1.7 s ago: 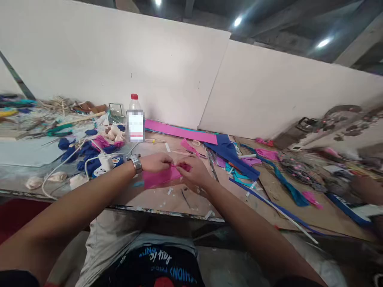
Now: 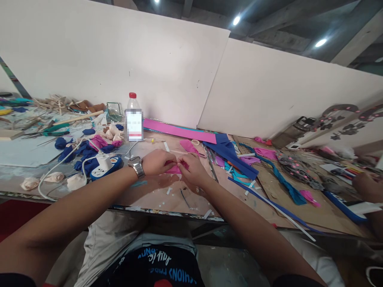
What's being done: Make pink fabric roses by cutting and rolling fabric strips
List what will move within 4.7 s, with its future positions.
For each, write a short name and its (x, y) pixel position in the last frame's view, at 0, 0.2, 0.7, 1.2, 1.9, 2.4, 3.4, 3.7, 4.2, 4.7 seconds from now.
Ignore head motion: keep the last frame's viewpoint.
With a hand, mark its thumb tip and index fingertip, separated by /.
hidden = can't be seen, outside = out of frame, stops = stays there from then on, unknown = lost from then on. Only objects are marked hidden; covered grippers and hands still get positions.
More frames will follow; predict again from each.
pink fabric strip: (175, 169) (175, 169) (176, 170) (174, 169) (169, 173) (166, 176) (172, 172) (174, 171) stops

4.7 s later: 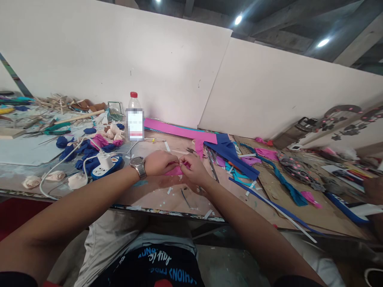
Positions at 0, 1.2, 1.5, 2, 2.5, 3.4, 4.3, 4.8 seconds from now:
pink fabric strip: (177, 171) (175, 168) (175, 169) (175, 169) (171, 171) (177, 158) (174, 171) (174, 171)
left hand: (178, 165)/(174, 168) (171, 167)/(167, 168) (169, 167)/(166, 168) (169, 166)/(166, 170) (168, 164)/(168, 170) (172, 148)/(172, 149) (175, 166)/(171, 170) (174, 169)/(167, 172)
right hand: (181, 164)/(180, 167) (178, 164)/(178, 165) (177, 164)/(177, 165) (179, 164)/(178, 165) (177, 166)/(177, 168) (186, 156)/(185, 157) (178, 165)/(177, 166) (178, 167)/(176, 168)

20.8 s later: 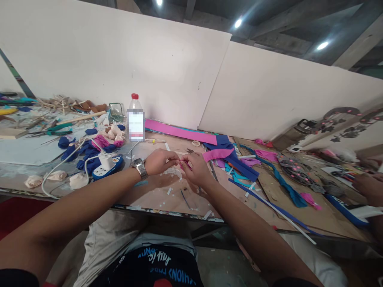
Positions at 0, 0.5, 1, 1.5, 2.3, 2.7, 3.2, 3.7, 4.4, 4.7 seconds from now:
pink fabric strip: (183, 163) (185, 165) (184, 162) (183, 162) (180, 154) (180, 156) (183, 161) stops
left hand: (180, 162)/(178, 163) (181, 162)/(177, 166) (181, 161)/(178, 164) (182, 159)/(178, 166) (175, 150)/(172, 156) (175, 154)/(174, 157) (176, 154)/(175, 156) stops
right hand: (180, 161)/(182, 166) (177, 164)/(179, 163) (180, 161)/(181, 164) (180, 161)/(180, 163) (176, 153)/(176, 154) (177, 156)/(177, 157) (181, 155)/(181, 156) (179, 157)/(178, 158) (178, 155)/(180, 154) (178, 155)/(179, 154)

